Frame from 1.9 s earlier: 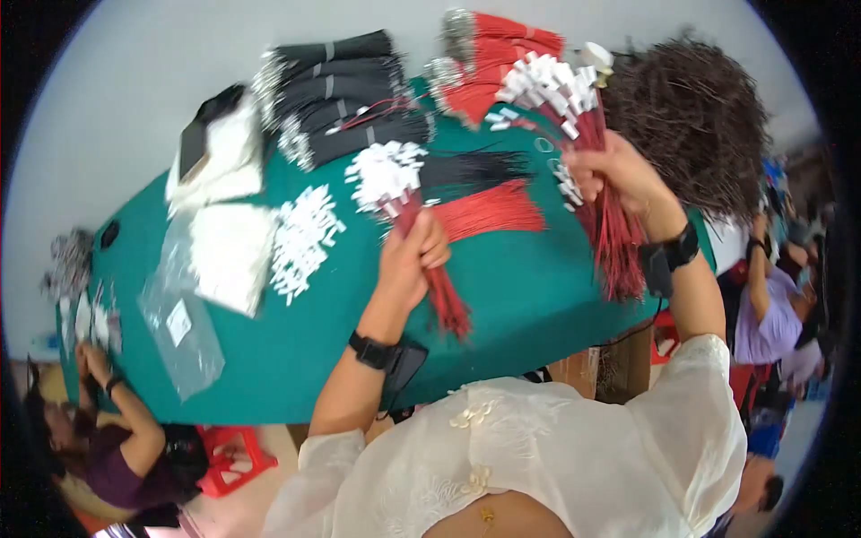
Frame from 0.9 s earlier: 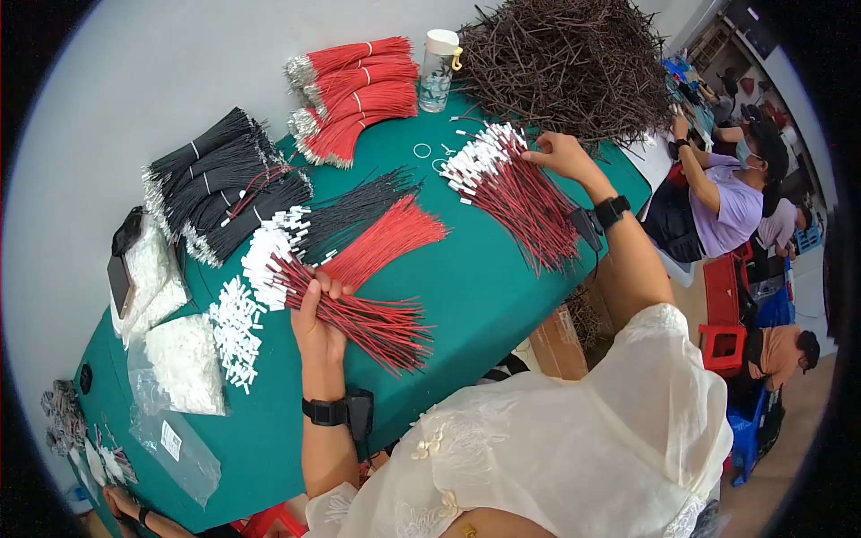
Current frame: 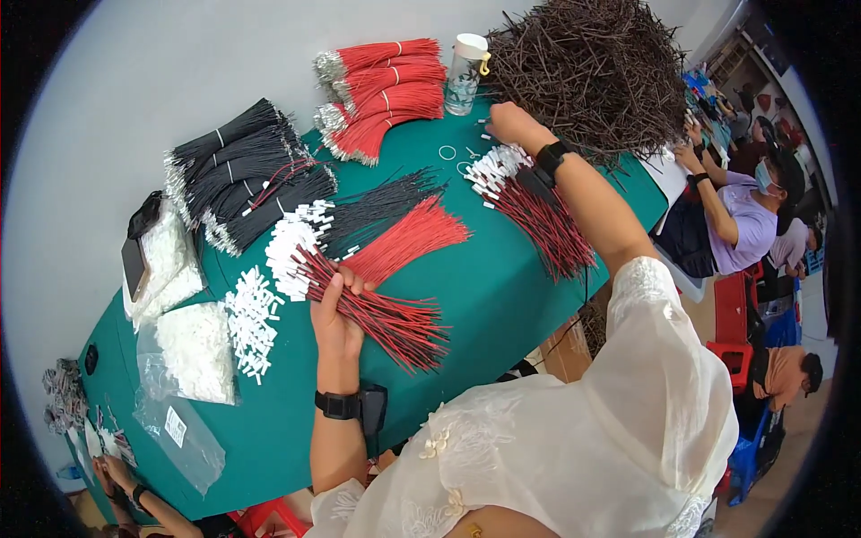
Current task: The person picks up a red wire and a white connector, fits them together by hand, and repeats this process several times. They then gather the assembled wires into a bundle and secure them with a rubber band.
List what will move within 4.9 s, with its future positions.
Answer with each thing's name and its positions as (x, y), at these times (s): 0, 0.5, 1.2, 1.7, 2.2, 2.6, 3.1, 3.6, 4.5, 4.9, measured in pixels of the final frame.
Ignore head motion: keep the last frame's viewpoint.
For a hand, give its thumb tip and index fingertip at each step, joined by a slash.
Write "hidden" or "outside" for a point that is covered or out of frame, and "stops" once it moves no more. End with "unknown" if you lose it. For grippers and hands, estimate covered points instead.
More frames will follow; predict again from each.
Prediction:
large bundle of red and black wires with white connectors: (352, 300) (351, 302) (353, 300) (352, 300) (352, 300) (353, 300) (355, 300) (356, 299) (363, 290) (371, 292)
small bunch of red and black wires with white connectors: hidden hidden hidden (559, 192) (568, 174) (559, 181) (587, 164) (490, 160) hidden hidden
right hand: (493, 127)/(501, 122) (495, 126)/(500, 125) (540, 168)/(559, 158) (543, 180)/(551, 176) (553, 167)/(551, 156) (543, 171)/(540, 169) (573, 151)/(574, 152) (470, 163)/(479, 158) (333, 208)/(328, 185) (291, 210)/(283, 230)

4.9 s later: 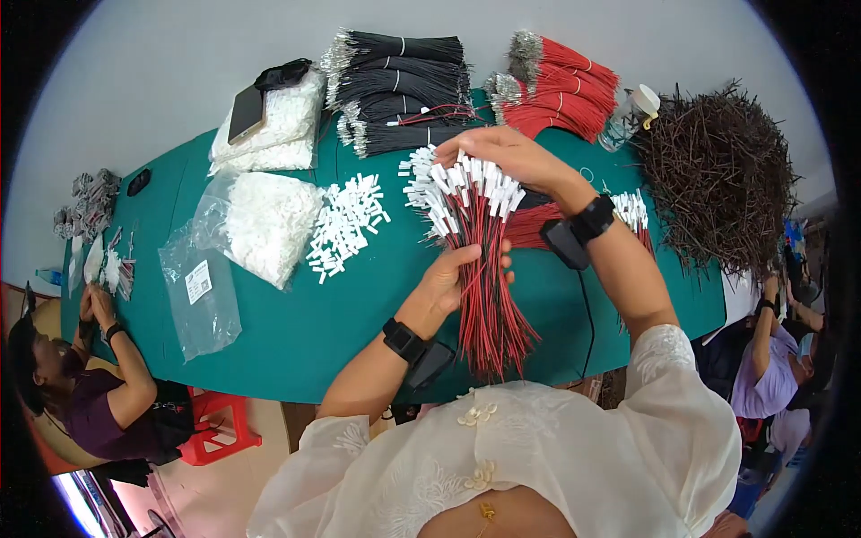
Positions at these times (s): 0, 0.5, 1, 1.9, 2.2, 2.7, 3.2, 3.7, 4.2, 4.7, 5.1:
large bundle of red and black wires with white connectors: (482, 253) (480, 251) (483, 252) (483, 258) (494, 273) (484, 264) (467, 259) stops
small bunch of red and black wires with white connectors: hidden hidden hidden hidden hidden hidden hidden hidden (640, 259) (659, 248) (667, 250)
left hand: (474, 247)/(499, 234) (469, 243)/(499, 233) (472, 249)/(505, 241) (475, 241)/(499, 228) (493, 262)/(514, 247) (481, 250)/(502, 233) (471, 251)/(479, 232) stops
right hand: (461, 142)/(435, 155) (512, 141)/(493, 145) (495, 97)/(467, 103) (496, 175)/(487, 130) (456, 220)/(430, 218) (508, 159)/(491, 126) (550, 204)/(556, 164) (631, 246)/(659, 234) (629, 256)/(644, 251) (655, 237)/(653, 239) (655, 231)/(656, 242)

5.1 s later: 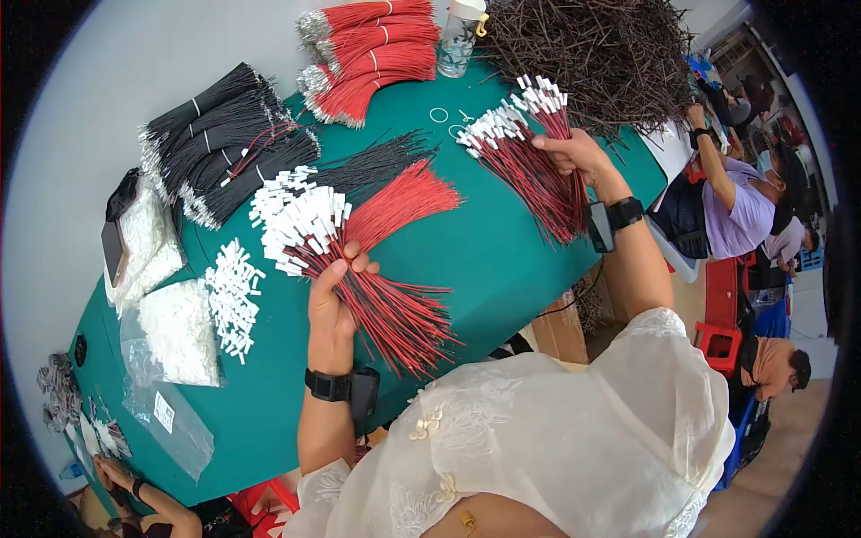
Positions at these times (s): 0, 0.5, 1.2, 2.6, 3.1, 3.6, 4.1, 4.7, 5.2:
small bunch of red and black wires with white connectors: (564, 148) (567, 130) hidden hidden hidden hidden hidden hidden hidden
white rubber band: (439, 114) (439, 114) (439, 114) (439, 114) (442, 114) (418, 111) (355, 144) (308, 255) (353, 262)
left hand: (339, 265)/(345, 249) (339, 263)/(345, 245) (325, 247)/(334, 221) (354, 257)/(366, 226) (338, 263)/(350, 224) (336, 263)/(345, 234) (334, 256)/(348, 235) (360, 251)/(370, 242) (345, 262)/(364, 251)
right hand: (541, 135)/(548, 145) (545, 115)/(552, 126) (336, 252)/(329, 226) (293, 222)/(278, 191) (439, 105)/(446, 94) (425, 101)/(424, 100) (379, 123)/(374, 112) (374, 248)/(325, 255) (386, 217)/(307, 192)

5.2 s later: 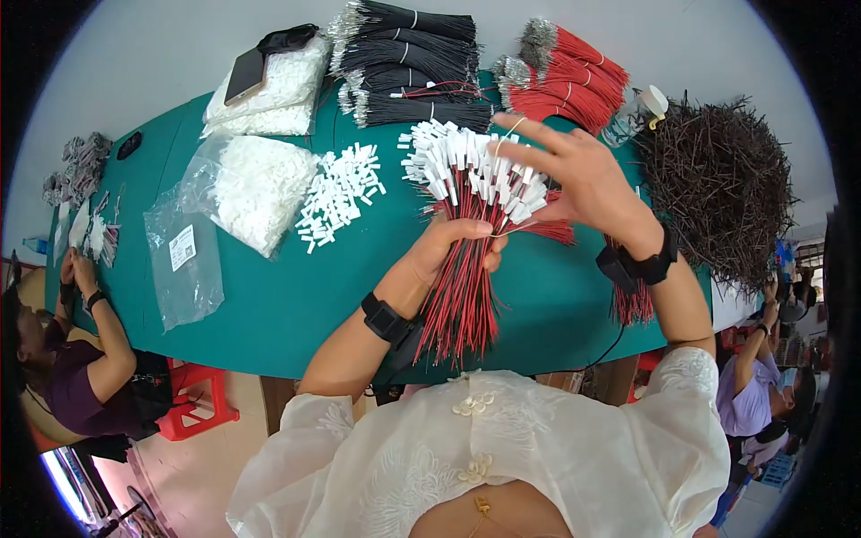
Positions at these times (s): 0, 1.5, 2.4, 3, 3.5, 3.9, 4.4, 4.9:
large bundle of red and black wires with white connectors: (471, 235) (483, 267) (439, 220) (458, 224) (467, 226) (469, 224) (475, 226) (482, 228)
white rubber band: (509, 229) (471, 224) (512, 204) (528, 206) (481, 230) (487, 225) (506, 222) (513, 230)
left hand: (485, 226)/(501, 229) (511, 277)/(529, 273) (441, 210)/(473, 195) (467, 206)/(490, 211) (470, 226)/(495, 213) (472, 226)/(498, 214) (497, 231)/(502, 222) (513, 244)/(512, 228)
right hand: (538, 214)/(503, 153) (486, 158)/(456, 184) (606, 181)/(608, 205) (626, 186)/(620, 222) (536, 187)/(542, 152) (522, 179)/(547, 138) (496, 204)/(511, 112) (513, 220)/(480, 117)

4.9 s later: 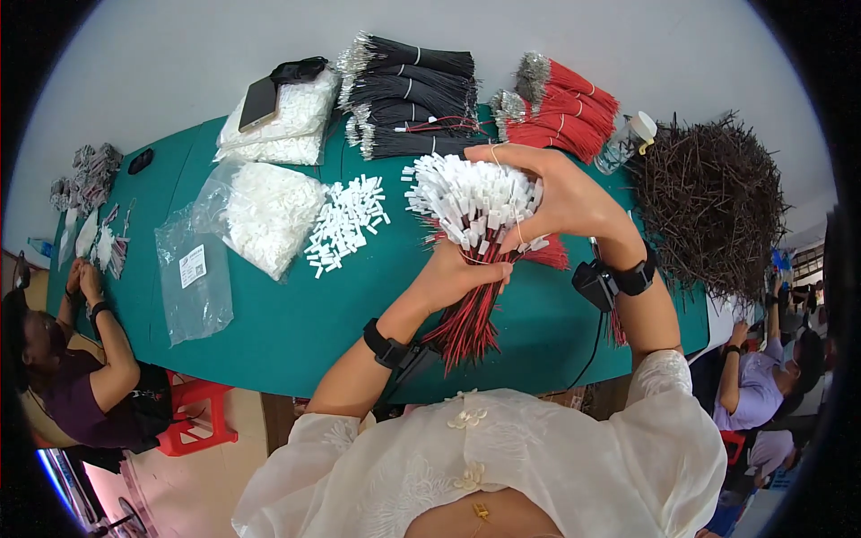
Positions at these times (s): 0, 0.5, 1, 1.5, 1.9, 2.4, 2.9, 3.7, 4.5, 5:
large bundle of red and black wires with white connectors: (479, 256) (482, 258) (481, 264) (485, 265) (491, 270) (517, 287) (530, 300) (481, 250) (470, 255) (475, 269)
white rubber band: (506, 256) (505, 257) (495, 259) (495, 250) (503, 250) (530, 270) (533, 282) (482, 254) (475, 242) (470, 268)
left hand: (508, 270)/(507, 255) (515, 271)/(513, 248) (513, 269)/(508, 251) (515, 256)/(509, 239) (526, 265)/(522, 231) (545, 293)/(530, 270) (543, 314)/(527, 295) (482, 257)/(504, 234) (438, 245)/(482, 216) (429, 269)/(474, 254)
right hand: (507, 247)/(477, 153) (515, 260)/(455, 159) (508, 252)/(423, 178) (504, 238)/(447, 188) (501, 237)/(467, 188) (532, 263)/(523, 218) (546, 268)/(547, 238) (564, 193)/(546, 163) (524, 218)/(530, 211) (500, 212)/(505, 201)

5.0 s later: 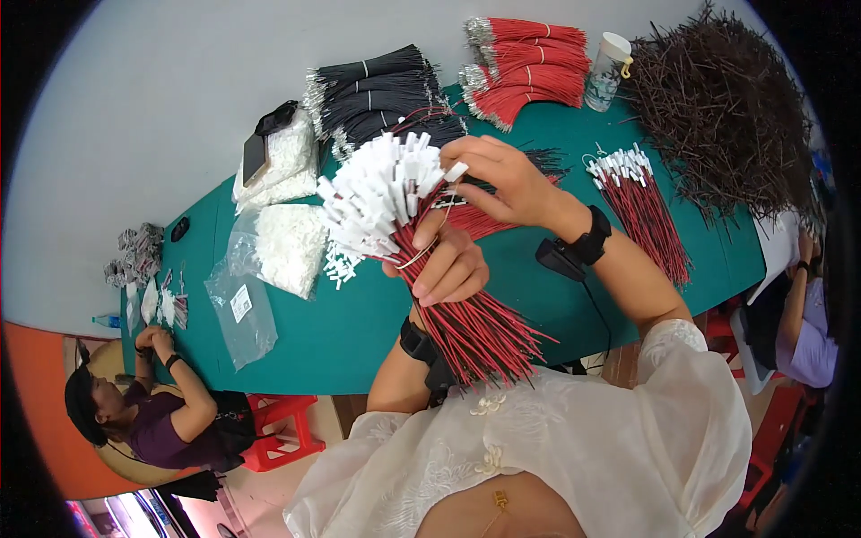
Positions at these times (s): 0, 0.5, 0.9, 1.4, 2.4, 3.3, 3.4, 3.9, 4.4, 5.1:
large bundle of red and black wires with white connectors: (424, 256) (403, 261) (416, 259) (418, 262) (444, 247) (271, 328) (227, 404) (345, 419) (386, 414) hidden
white rubber band: (418, 256) (418, 257) (416, 259) (428, 253) (462, 226) (271, 323) (234, 395) hidden hidden hidden
left hand: (384, 265)/(413, 242) (360, 279)/(376, 254) (384, 269)/(399, 255) (385, 270)/(400, 261) (393, 231)/(471, 207) (244, 353)/(272, 280) (213, 427)/(207, 363) (347, 435)/(338, 417) (380, 431)/(376, 419) (340, 411)/(344, 401)
right hand: (458, 192)/(457, 179) (471, 226)/(478, 221) (476, 191)/(475, 187) (476, 220)/(464, 207) (480, 191)/(494, 147) (511, 222)/(513, 217) (511, 228)/(513, 223) (524, 248)/(525, 241) unknown

